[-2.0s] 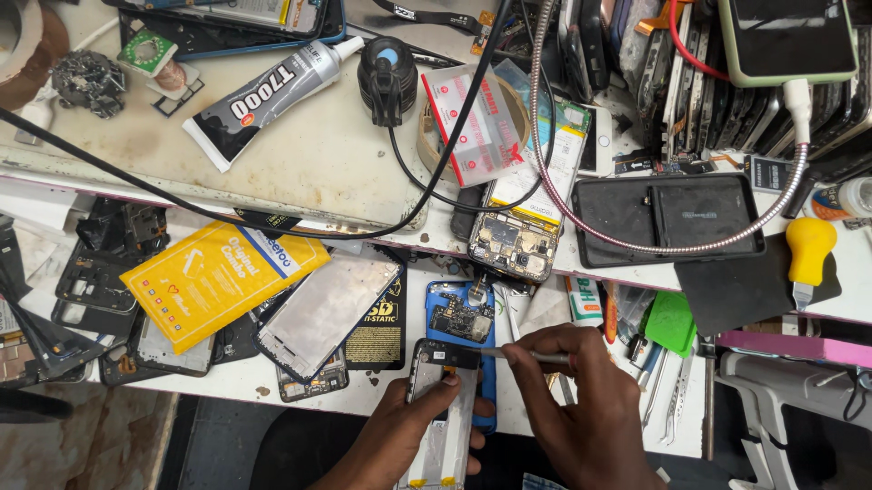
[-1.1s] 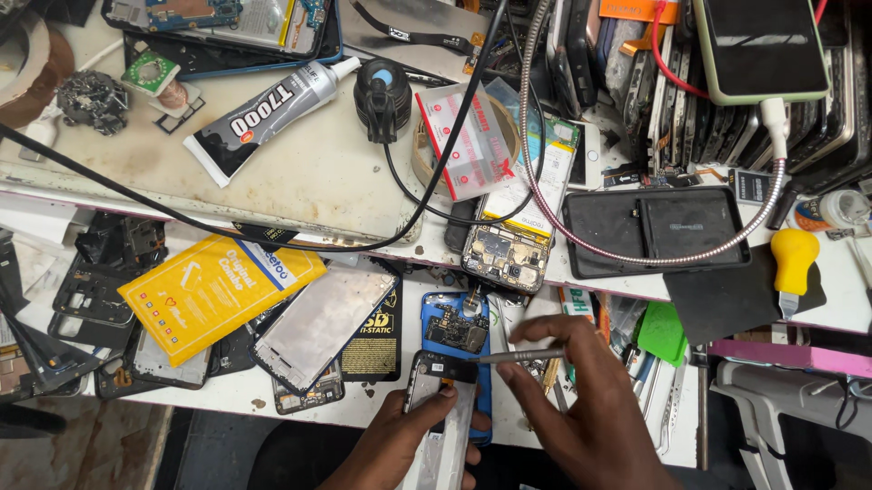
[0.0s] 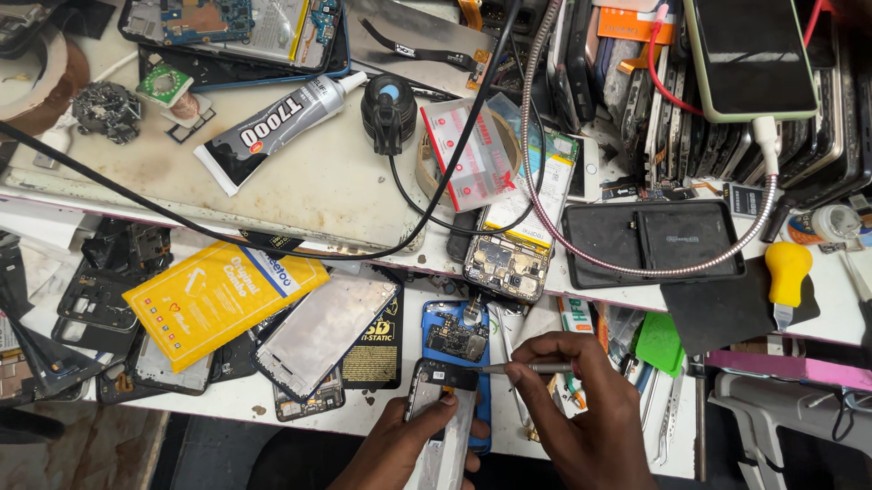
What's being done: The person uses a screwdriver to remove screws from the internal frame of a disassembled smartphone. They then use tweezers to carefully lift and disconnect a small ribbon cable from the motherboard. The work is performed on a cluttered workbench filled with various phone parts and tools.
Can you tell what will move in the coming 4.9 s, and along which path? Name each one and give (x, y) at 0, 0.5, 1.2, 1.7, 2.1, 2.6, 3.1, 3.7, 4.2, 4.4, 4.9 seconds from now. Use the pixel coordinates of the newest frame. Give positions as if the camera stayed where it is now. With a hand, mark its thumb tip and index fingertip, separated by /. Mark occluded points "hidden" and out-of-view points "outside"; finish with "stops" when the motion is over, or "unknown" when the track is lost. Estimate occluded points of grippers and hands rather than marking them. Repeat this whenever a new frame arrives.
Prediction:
gray precision screwdriver with red cap: (529, 367) (541, 367) (530, 374) (524, 379) (515, 387) (503, 391) (517, 381) (512, 380) (511, 383) (516, 383) (520, 385)
left hand: (451, 396)/(469, 400) (438, 381)/(455, 387) (444, 382)/(466, 384) (452, 389)/(474, 394) (455, 391)/(482, 407) (451, 394)/(471, 403) (451, 411)/(472, 401) (454, 392)/(465, 401) (456, 396)/(474, 414) (455, 396)/(473, 411) (455, 397)/(472, 407)
right hand: (515, 374)/(534, 351) (531, 369)/(547, 351) (515, 379)/(526, 356) (518, 383)/(538, 371) (504, 386)/(529, 379) (504, 404)/(513, 389) (506, 393)/(521, 374) (511, 396)/(518, 376) (510, 397)/(517, 377) (515, 384)/(529, 370) (518, 387)/(535, 374)

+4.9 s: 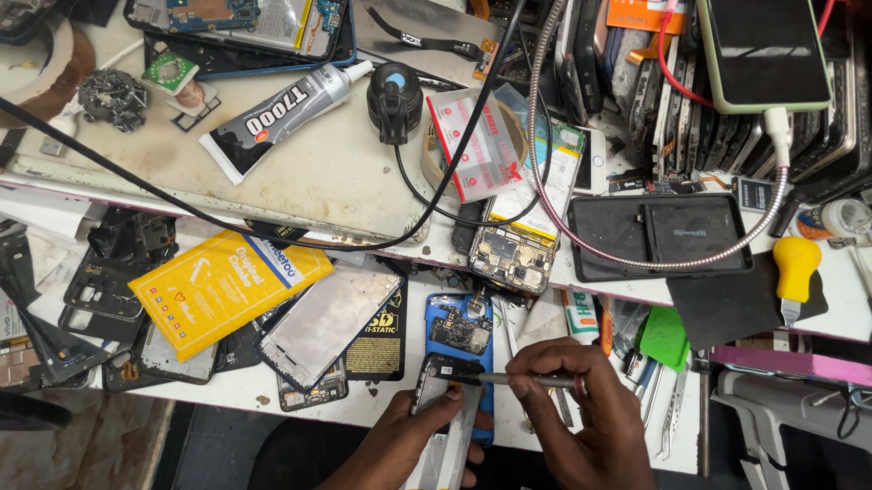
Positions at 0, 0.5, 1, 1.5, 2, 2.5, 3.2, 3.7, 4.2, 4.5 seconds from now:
silver smartphone frame with black end: (443, 427) (443, 427) (443, 425) (440, 424) (440, 424) (440, 424) (429, 414) (432, 416) (443, 424) (446, 428)
left hand: (457, 390)/(474, 401) (459, 392)/(477, 399) (457, 393)/(475, 402) (455, 388)/(473, 401) (454, 388)/(472, 400) (457, 386)/(475, 408) (435, 364)/(463, 367) (444, 373)/(466, 369) (455, 383)/(475, 391) (456, 386)/(478, 390)
right hand: (521, 381)/(539, 369) (522, 382)/(536, 370) (521, 383)/(536, 369) (507, 388)/(524, 368) (506, 394)/(515, 365) (511, 381)/(527, 354) (512, 384)/(520, 357) (521, 382)/(530, 357) (521, 377)/(539, 365) (514, 377)/(538, 363)

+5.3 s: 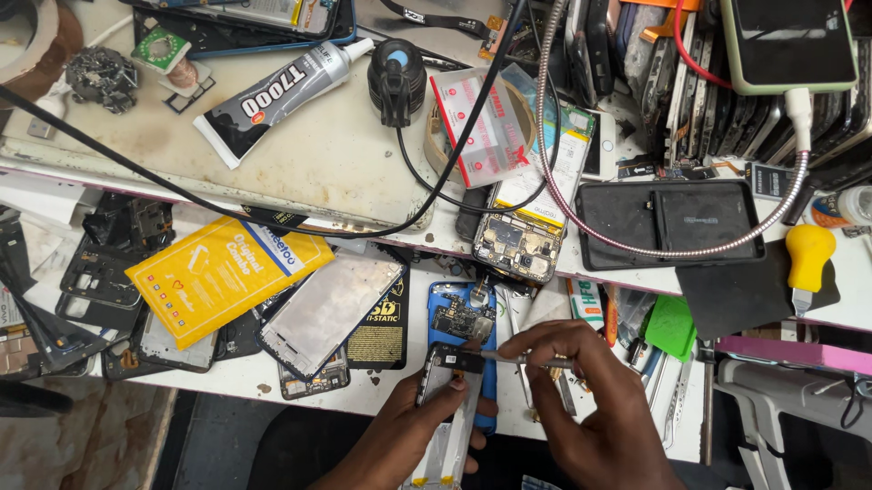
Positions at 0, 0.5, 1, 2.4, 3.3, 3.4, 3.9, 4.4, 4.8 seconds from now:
gray precision screwdriver with red cap: (529, 359) (528, 353) (527, 356) (527, 362) (523, 367) (523, 367) (517, 374) (518, 366) (518, 365)
left hand: (460, 378)/(476, 382) (460, 381)/(476, 384) (460, 383)/(476, 385) (441, 357)/(473, 359) (457, 366)/(484, 370) (456, 367)/(483, 372) (458, 375)/(470, 354) (462, 383)/(474, 362) (459, 378)/(473, 370)
right hand: (522, 372)/(536, 355) (526, 372)/(535, 345) (530, 373)/(533, 344) (514, 368)/(524, 350) (522, 372)/(533, 359) (522, 373)/(533, 359) (507, 376)/(522, 368) (511, 380)/(527, 354) (514, 378)/(526, 357)

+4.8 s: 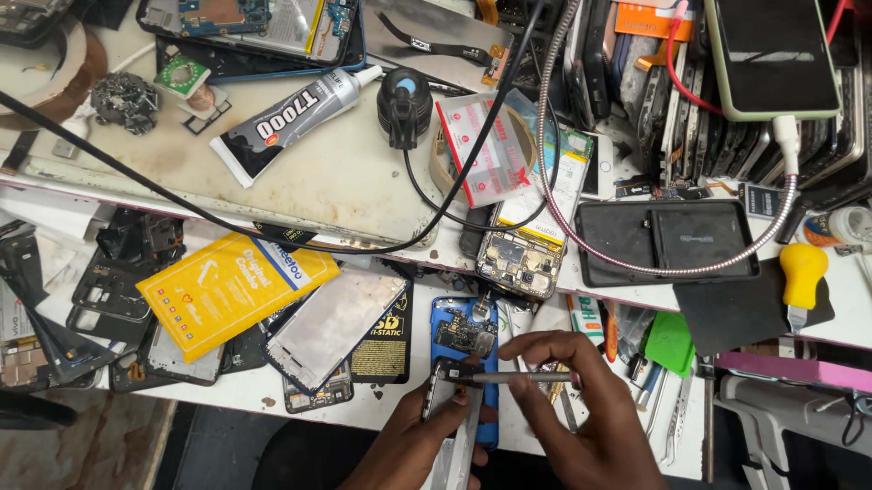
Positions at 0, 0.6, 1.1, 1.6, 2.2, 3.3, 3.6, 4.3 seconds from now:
silver smartphone frame with black end: (451, 429) (452, 431) (450, 429) (431, 419) (437, 424) (452, 430) stops
gray precision screwdriver with red cap: (520, 377) (518, 379) (524, 375) (546, 371) (532, 373) (532, 375) (532, 375) (516, 378)
left hand: (462, 390)/(475, 382) (463, 391)/(476, 390) (463, 394)/(474, 390) (435, 368)/(456, 372) (448, 371)/(474, 372) (464, 390)/(482, 381) (464, 391)/(478, 366) (466, 395)/(477, 386)
right hand: (517, 391)/(528, 369) (530, 395)/(527, 362) (511, 383)/(524, 356) (538, 378)/(549, 353) (520, 383)/(526, 362) (526, 376)/(540, 362) (524, 375)/(539, 361) (513, 394)/(524, 378)

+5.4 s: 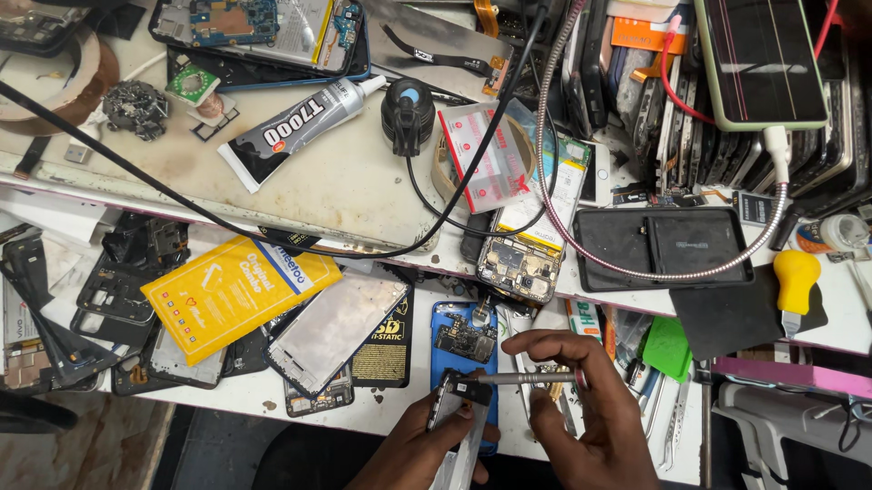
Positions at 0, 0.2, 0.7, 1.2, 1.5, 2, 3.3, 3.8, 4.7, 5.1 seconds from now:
gray precision screwdriver with red cap: (525, 378) (530, 381) hidden hidden hidden hidden (549, 376) (545, 377) (539, 380) (521, 390)
left hand: (464, 400)/(478, 401) (467, 404)/(480, 400) (473, 409)/(481, 409) (475, 417)/(480, 410) (478, 421)/(481, 421) (465, 430)/(461, 424) (474, 409)/(486, 402) stops
right hand: (535, 391)/(532, 355) (533, 385)/(532, 359) (485, 404)/(480, 379) (480, 404)/(472, 376) (482, 410)/(475, 386) (479, 414)/(478, 398) (556, 368)/(579, 367) (553, 371)/(575, 372) (544, 373)/(560, 372) (511, 397)/(532, 382)

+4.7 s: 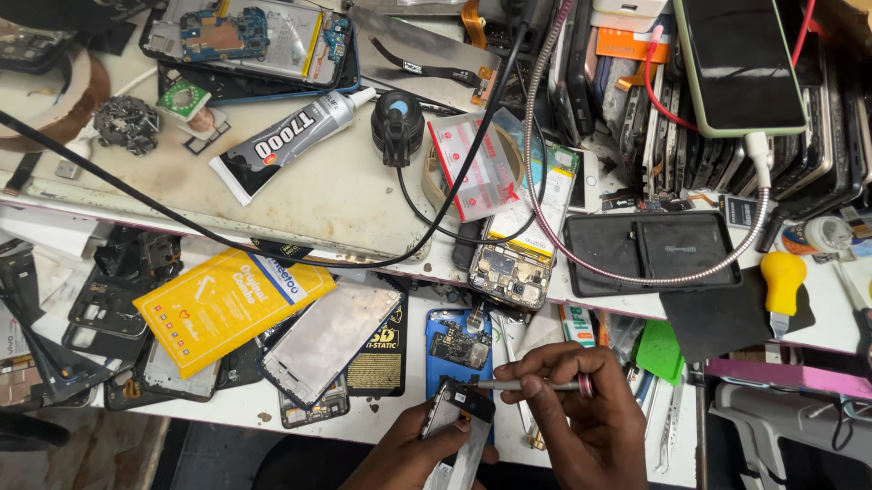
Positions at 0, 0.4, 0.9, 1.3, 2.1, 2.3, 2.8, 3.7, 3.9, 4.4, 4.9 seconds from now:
gray precision screwdriver with red cap: (531, 387) (513, 397) (519, 389) (522, 387) (523, 387) (522, 388) (519, 389) (513, 385) (518, 378) (524, 383) (525, 382)
right hand: (536, 380)/(552, 378) (504, 405)/(524, 389) (510, 395)/(533, 384) (515, 394)/(536, 384) (515, 396)/(536, 385) (515, 395)/(536, 385) (513, 400)/(533, 385) (513, 401)/(522, 379) (515, 393)/(524, 372) (520, 391)/(534, 371) (519, 391)/(531, 371)

